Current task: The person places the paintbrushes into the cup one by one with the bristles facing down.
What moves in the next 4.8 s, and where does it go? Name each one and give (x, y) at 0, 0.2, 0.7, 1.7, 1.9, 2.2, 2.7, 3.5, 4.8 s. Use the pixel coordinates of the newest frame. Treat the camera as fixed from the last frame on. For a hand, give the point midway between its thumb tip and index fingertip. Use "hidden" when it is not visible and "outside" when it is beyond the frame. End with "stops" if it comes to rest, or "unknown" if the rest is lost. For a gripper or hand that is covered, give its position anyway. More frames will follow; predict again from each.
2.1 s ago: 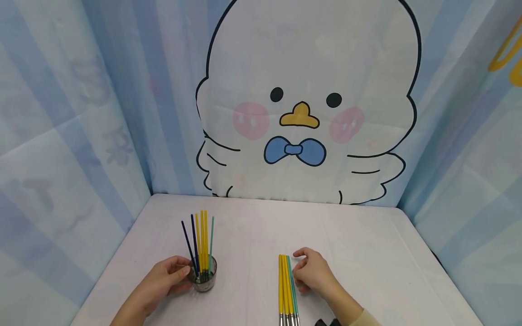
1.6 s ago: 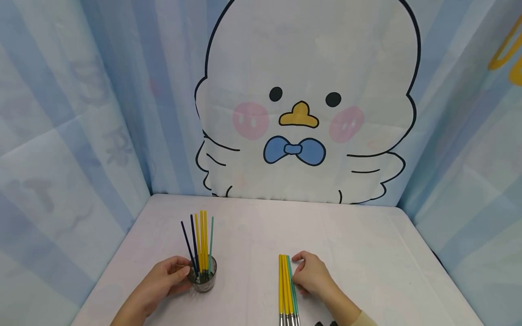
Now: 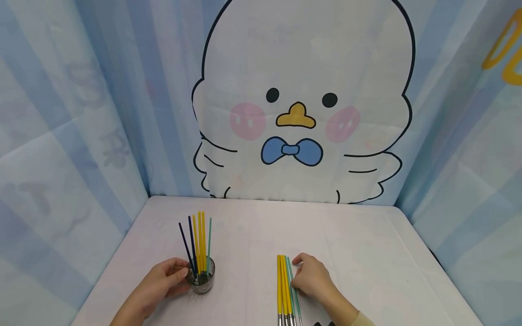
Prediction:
thin green paintbrush: (295, 294) (295, 294) (297, 295) (294, 285) (291, 280) (286, 272) (279, 265) (264, 258) (232, 244)
right hand: (294, 272) (293, 273) (295, 273) (294, 261) (292, 256) (290, 248) (286, 240) (273, 236) (242, 226)

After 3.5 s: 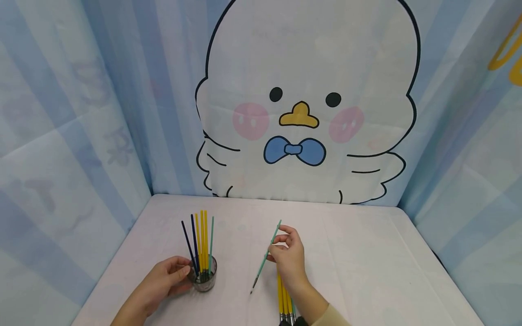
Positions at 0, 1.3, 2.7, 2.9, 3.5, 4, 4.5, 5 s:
thin green paintbrush: (266, 257) (234, 243) (215, 250) stops
right hand: (275, 235) (244, 225) (221, 231) (220, 232) (219, 235) (229, 237) (243, 238) (257, 240)

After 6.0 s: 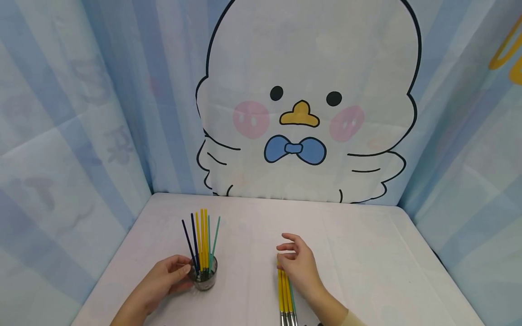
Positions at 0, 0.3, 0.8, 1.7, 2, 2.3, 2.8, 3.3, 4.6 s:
right hand: (281, 243) (288, 247) (292, 257) (292, 271) (293, 271) (293, 273) (290, 274) (290, 274) (292, 269)

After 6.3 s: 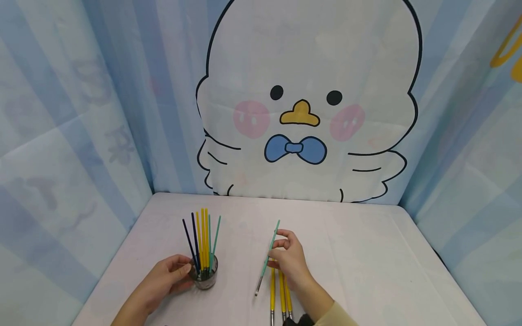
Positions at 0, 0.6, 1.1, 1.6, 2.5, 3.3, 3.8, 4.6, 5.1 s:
green paintbrush: (268, 258) (250, 255) (241, 247) (234, 243) (222, 249) stops
right hand: (273, 240) (257, 237) (251, 231) (244, 228) (229, 237) (222, 243) (230, 245) (249, 245) (263, 246)

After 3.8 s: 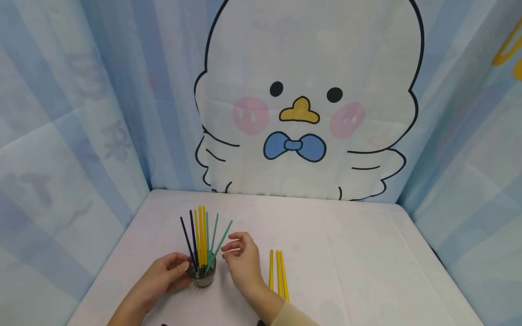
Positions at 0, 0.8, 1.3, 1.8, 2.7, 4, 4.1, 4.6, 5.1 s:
right hand: (229, 244) (248, 243) (261, 244) (275, 247) (287, 253) (286, 266) stops

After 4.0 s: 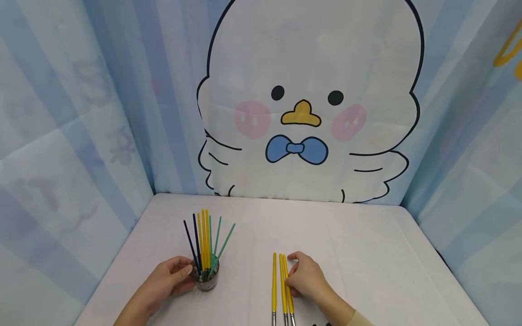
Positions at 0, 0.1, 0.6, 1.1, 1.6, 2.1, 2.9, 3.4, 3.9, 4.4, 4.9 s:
yellow paintbrush: (290, 293) (289, 294) (290, 292) (290, 292) (289, 292) (291, 292) (289, 290) (283, 287) (269, 282) (253, 275) (245, 259)
right hand: (289, 269) (288, 269) (288, 269) (289, 269) (287, 271) (289, 271) (286, 269) (280, 267) (272, 259) (264, 248) (258, 240)

